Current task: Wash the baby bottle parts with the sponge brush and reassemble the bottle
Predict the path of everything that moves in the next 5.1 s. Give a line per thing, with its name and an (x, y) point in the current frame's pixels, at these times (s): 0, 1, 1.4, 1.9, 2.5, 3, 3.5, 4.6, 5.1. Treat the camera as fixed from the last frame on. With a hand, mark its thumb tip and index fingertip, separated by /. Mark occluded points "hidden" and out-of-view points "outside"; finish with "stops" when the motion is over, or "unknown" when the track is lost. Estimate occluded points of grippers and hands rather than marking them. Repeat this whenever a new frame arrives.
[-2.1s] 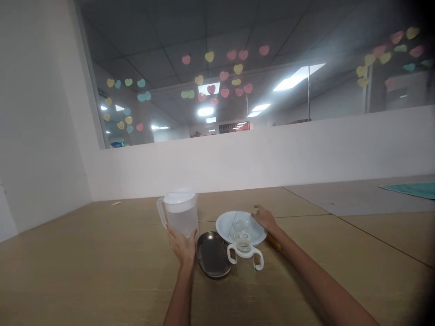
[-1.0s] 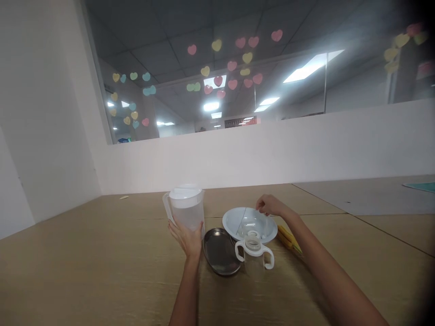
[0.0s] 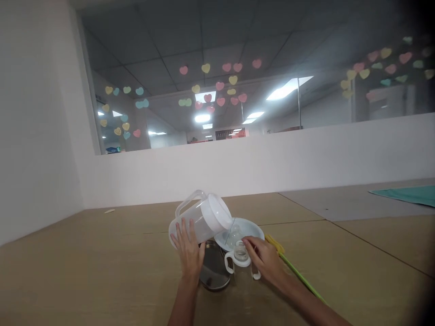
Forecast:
translucent lidded pitcher: (202, 220) (208, 221) (181, 218) (176, 224) (177, 230) stops
yellow sponge brush with green handle: (287, 261) (287, 261) (287, 261) (287, 261) (278, 242) (277, 238) (277, 234) (267, 229) (271, 227)
left hand: (201, 235)/(190, 219) (205, 238)/(189, 221) (193, 231)/(165, 227) (190, 232)/(161, 231) (233, 237)/(237, 236) (236, 244)/(235, 241) (230, 226)/(233, 228) (239, 240)/(238, 237) (244, 241)/(248, 244)
right hand: (245, 239)/(243, 244) (249, 242)/(244, 244) (249, 241)/(244, 244) (249, 241)/(245, 246) (276, 250)/(273, 251) (282, 255)/(272, 250) (280, 242)/(272, 237) (272, 238)/(263, 230) (275, 237)/(265, 229)

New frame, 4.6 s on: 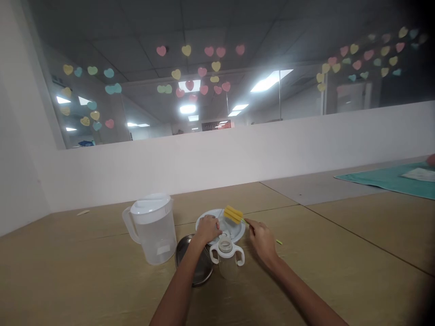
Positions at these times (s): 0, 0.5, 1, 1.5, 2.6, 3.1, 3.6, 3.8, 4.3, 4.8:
yellow sponge brush with green handle: (246, 222) (249, 221) (250, 224) (247, 220) (244, 220) (243, 216) (242, 216) (244, 217) (243, 212) (232, 226)
straw with white weighted ball: hidden hidden (222, 233) (216, 218) (224, 220) (189, 240) (186, 262) hidden hidden hidden
clear dome bottle cap: (218, 223) (218, 223) (218, 223) (218, 223) (218, 223) (218, 223) (218, 223) (218, 223) (215, 215) (211, 217)
left hand: (222, 231)/(221, 228) (227, 231)/(231, 234) (223, 223)/(225, 226) (222, 210)/(223, 210) (221, 206)/(221, 210) (195, 220)/(194, 222) (196, 231)/(191, 230) (200, 224)/(197, 223) (215, 219)/(216, 210) (214, 204)/(217, 207)
right hand: (253, 227)/(245, 219) (256, 225)/(247, 218) (256, 226)/(248, 220) (253, 226)/(244, 217) (250, 228)/(240, 218) (251, 223)/(244, 217) (246, 223)/(243, 216) (247, 224)/(245, 215) (255, 225)/(248, 215) (249, 232)/(238, 227)

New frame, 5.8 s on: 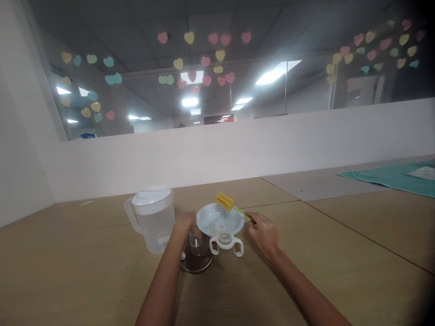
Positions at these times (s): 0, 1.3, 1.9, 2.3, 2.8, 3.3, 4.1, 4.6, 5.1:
yellow sponge brush with green handle: (239, 210) (238, 222) (238, 219) (239, 216) (240, 225) (241, 224) (233, 228) (235, 226) (236, 225)
clear silicone nipple: (222, 216) (196, 203) (193, 231) (191, 233) (197, 246) (196, 242) (194, 248) stops
white screw collar ring: (220, 227) (220, 227) (220, 227) (220, 227) (220, 227) (220, 227) (209, 223) (201, 236) (193, 250)
right hand: (255, 221)/(245, 214) (250, 226)/(242, 222) (251, 225)/(244, 223) (250, 222)/(249, 217) (248, 215)/(254, 226) (248, 215)/(252, 224) (244, 217)/(247, 228) (246, 215)/(249, 226) (248, 215)/(250, 228)

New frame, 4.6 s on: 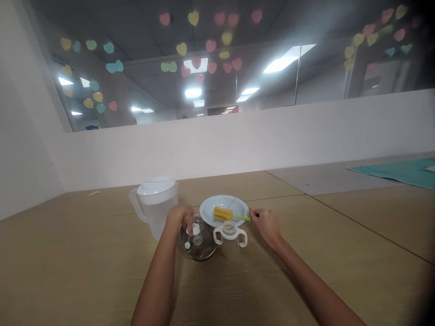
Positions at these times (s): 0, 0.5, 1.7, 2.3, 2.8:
yellow sponge brush with green handle: (239, 218) (241, 217) (234, 189) (252, 197) (250, 214)
clear baby bottle with white handles: (230, 238) (230, 238) (208, 201) (216, 202) (209, 208)
white screw collar ring: (206, 227) (198, 240) (199, 238) (199, 238) hidden
right hand: (251, 208)/(253, 219) (253, 208)/(255, 220) (245, 175)/(247, 184) (269, 181)/(283, 197) (266, 197)/(273, 214)

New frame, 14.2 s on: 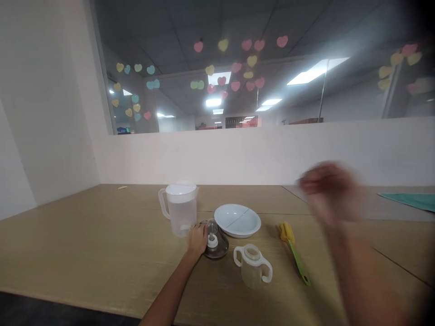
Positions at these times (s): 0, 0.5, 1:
clear dome bottle cap: (211, 227) (211, 227) (223, 219)
thin wire straw brush: (237, 219) (234, 219) (245, 212)
left hand: (206, 224)/(208, 228) (203, 225)/(204, 229) (224, 218)/(226, 215)

